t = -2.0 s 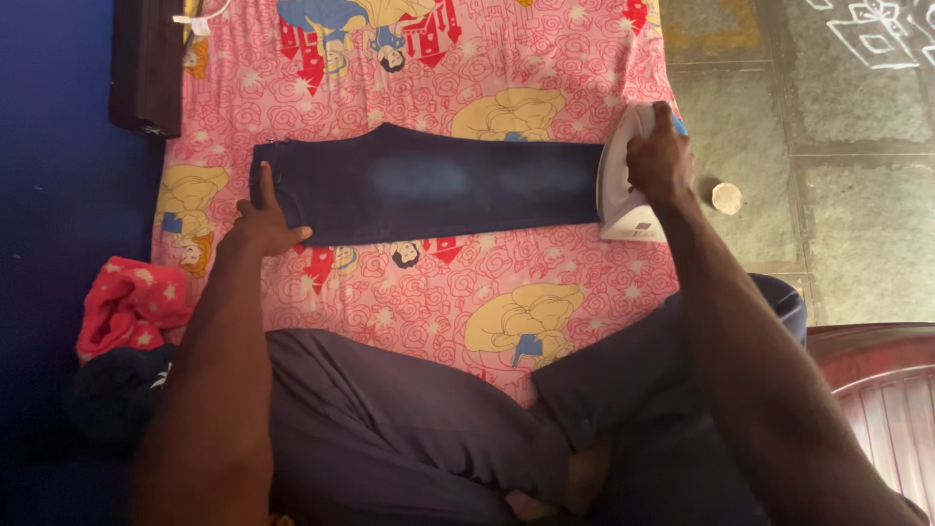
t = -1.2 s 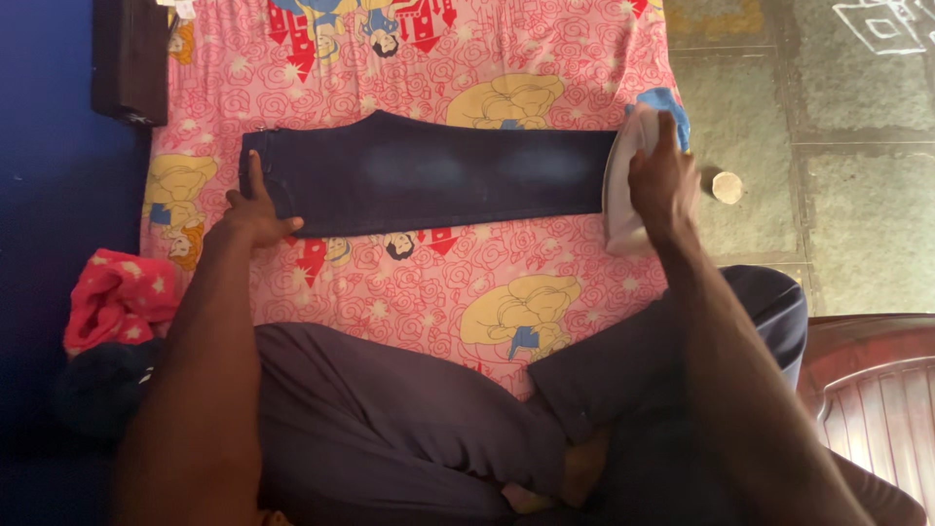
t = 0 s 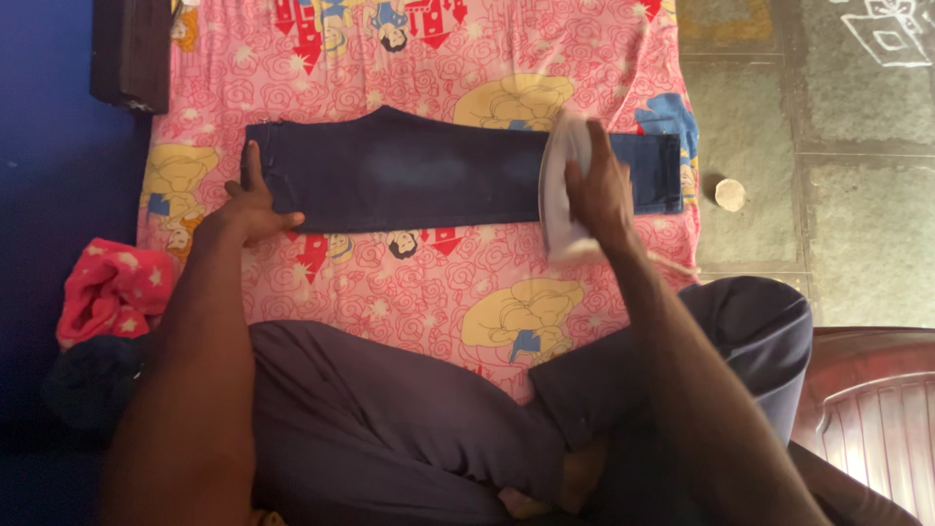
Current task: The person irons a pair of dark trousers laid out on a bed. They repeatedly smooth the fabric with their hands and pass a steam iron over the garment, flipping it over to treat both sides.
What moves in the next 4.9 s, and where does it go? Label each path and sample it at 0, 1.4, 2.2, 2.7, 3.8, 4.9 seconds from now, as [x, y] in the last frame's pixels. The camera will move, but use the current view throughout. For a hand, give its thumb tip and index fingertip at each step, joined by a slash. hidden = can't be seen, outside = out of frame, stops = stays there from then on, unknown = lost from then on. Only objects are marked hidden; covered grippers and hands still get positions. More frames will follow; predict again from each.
white steam iron: [571, 190] [508, 213] [478, 199] [460, 254] [364, 236] [382, 255]
right hand: [569, 159]/[590, 117] [500, 182]/[524, 136] [465, 160]/[486, 118] [443, 245]/[423, 189] [331, 223]/[323, 171] [358, 246]/[340, 193]

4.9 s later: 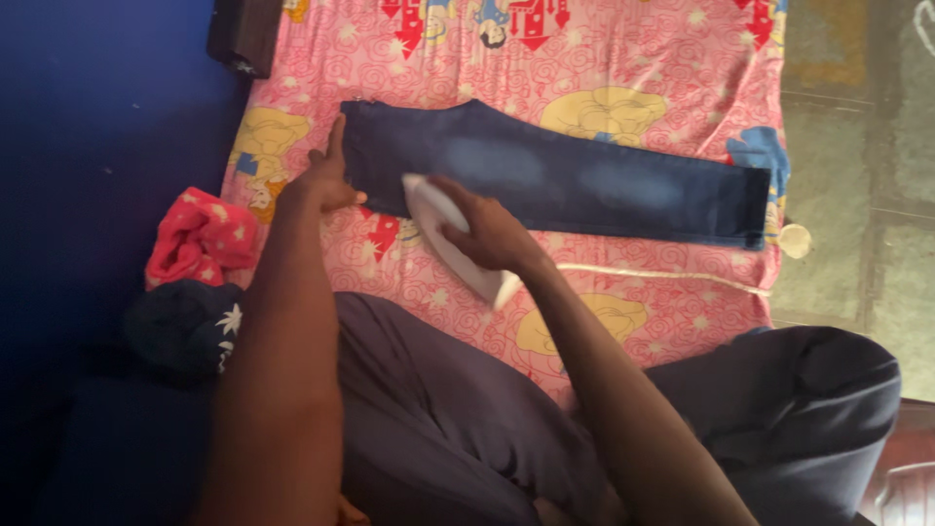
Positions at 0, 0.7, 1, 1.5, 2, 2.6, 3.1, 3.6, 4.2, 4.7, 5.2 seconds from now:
white steam iron: [462, 241] [438, 243] [428, 208] [509, 268] [551, 247] [597, 228] [666, 212] [731, 254] [756, 232] [804, 191] [727, 79]
left hand: [363, 199]/[333, 115] [362, 201]/[330, 117] [358, 200]/[324, 114] [358, 199]/[327, 113] [357, 198]/[328, 113] [352, 197]/[324, 110] [349, 199]/[322, 114] [346, 200]/[319, 115] [338, 204]/[309, 120] stops
right hand: [440, 228]/[432, 173] [420, 236]/[419, 180] [401, 192]/[410, 137] [500, 246]/[515, 196] [545, 222]/[559, 178] [592, 202]/[619, 158] [672, 178]/[702, 142] [737, 224]/[774, 188] [759, 204]/[781, 162] [826, 174]/[857, 148] [745, 86]/[791, 76]

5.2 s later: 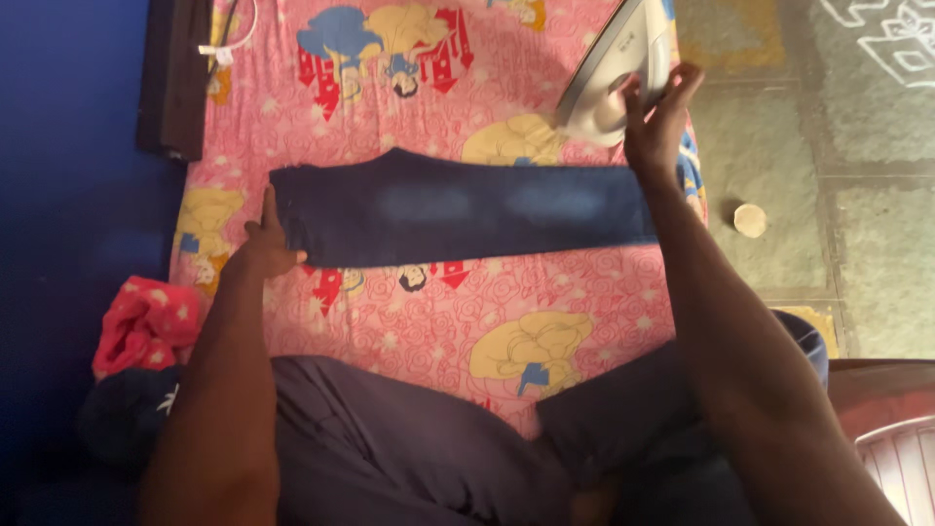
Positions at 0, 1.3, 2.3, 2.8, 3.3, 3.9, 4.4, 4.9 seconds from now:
dark blue denim trousers: [467, 210] [473, 195] [465, 186] [459, 158] [464, 194] [457, 209] [466, 215] [463, 218]
left hand: [303, 260]/[257, 192] [337, 191]/[322, 155] [327, 163]/[322, 155] [307, 202]/[311, 193] [311, 246]/[327, 218] [304, 262]/[306, 247] [407, 263]/[393, 259] [405, 266]/[396, 252]
right hand: [639, 78]/[676, 62] [649, 159]/[647, 141] [660, 163]/[653, 155] [668, 181]/[678, 168] [663, 212]/[678, 197] [657, 227]/[665, 211] [677, 212]/[695, 198] [612, 214]/[619, 185]

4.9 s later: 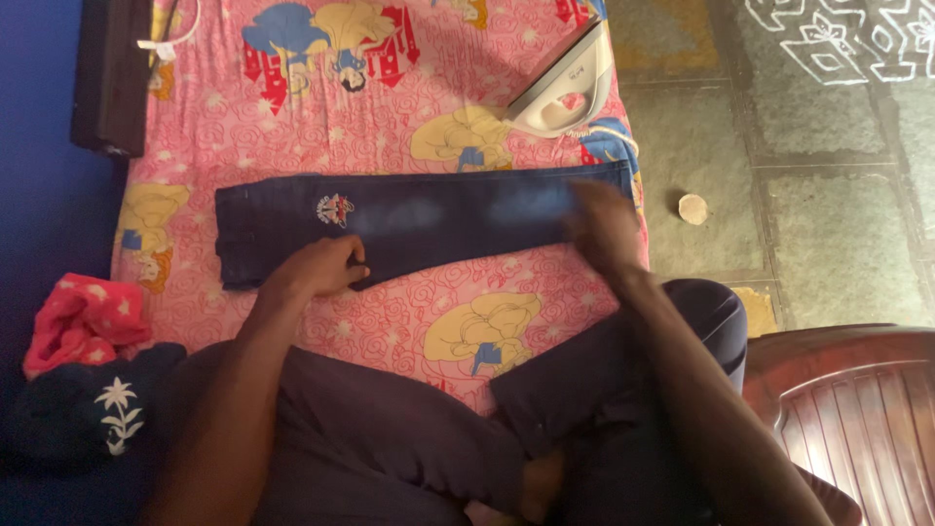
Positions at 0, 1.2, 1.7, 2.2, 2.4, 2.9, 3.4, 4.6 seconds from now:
white steam iron: [567, 89] [567, 89] [567, 89] [567, 80] [580, 72] [580, 202] [571, 222] [590, 201]
right hand: [566, 214]/[571, 184] [533, 210]/[571, 164] [598, 182]/[664, 163] [586, 98]/[591, 88] [608, 69]/[623, 59] [575, 169]/[605, 134] [572, 186]/[584, 153] [590, 163]/[606, 133]

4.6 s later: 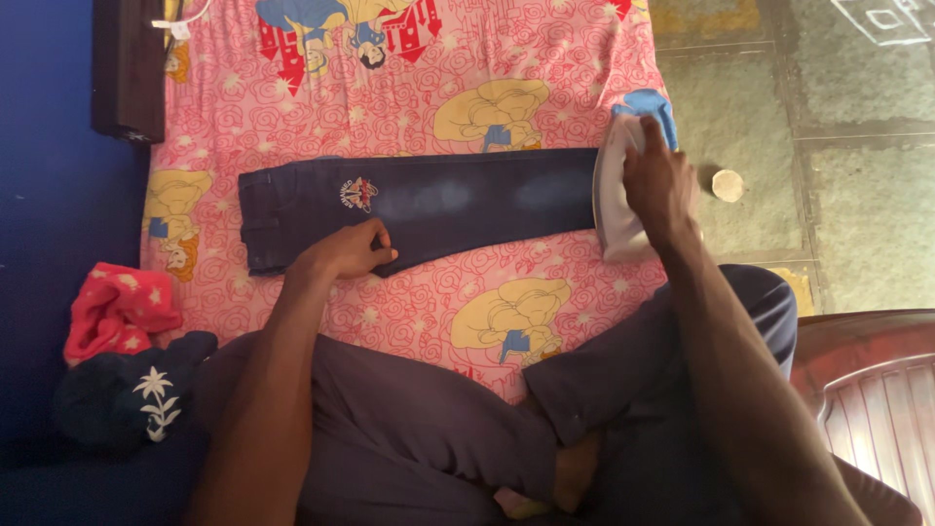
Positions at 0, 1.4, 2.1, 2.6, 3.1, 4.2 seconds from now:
white steam iron: [628, 190] [631, 207] [634, 200] [611, 179] [582, 183] [557, 211]
left hand: [394, 257]/[381, 247] [395, 255]/[380, 247] [384, 235]/[370, 223] [384, 247]/[369, 192] stops
right hand: [627, 148]/[644, 116] [632, 174]/[651, 135] [635, 161]/[651, 122] [611, 143]/[625, 103] [575, 146]/[593, 107] [546, 179]/[562, 137]

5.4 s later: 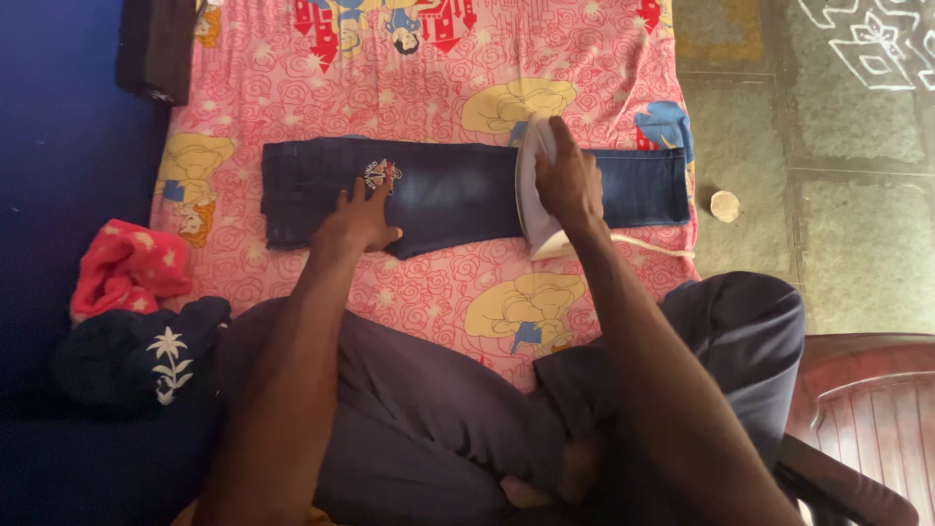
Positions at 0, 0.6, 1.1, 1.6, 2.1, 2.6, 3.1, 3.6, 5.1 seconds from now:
white steam iron: [546, 190] [541, 212] [515, 226] [521, 221] [521, 237] [509, 215] [503, 211] [503, 210] [496, 205]
left hand: [399, 238]/[386, 176] [404, 233]/[383, 179] [430, 259]/[431, 171] [416, 265]/[418, 184] [433, 261]/[414, 185] [425, 269]/[409, 172] [435, 202]/[430, 145] [403, 155]/[390, 136] [355, 268]/[349, 167]
right hand: [536, 154]/[554, 116] [533, 180]/[547, 141] [509, 198]/[519, 158] [512, 191]/[526, 151] [517, 198]/[529, 162] [498, 184]/[507, 143] [496, 187]/[510, 144] [499, 191]/[512, 147] [490, 181]/[505, 136]

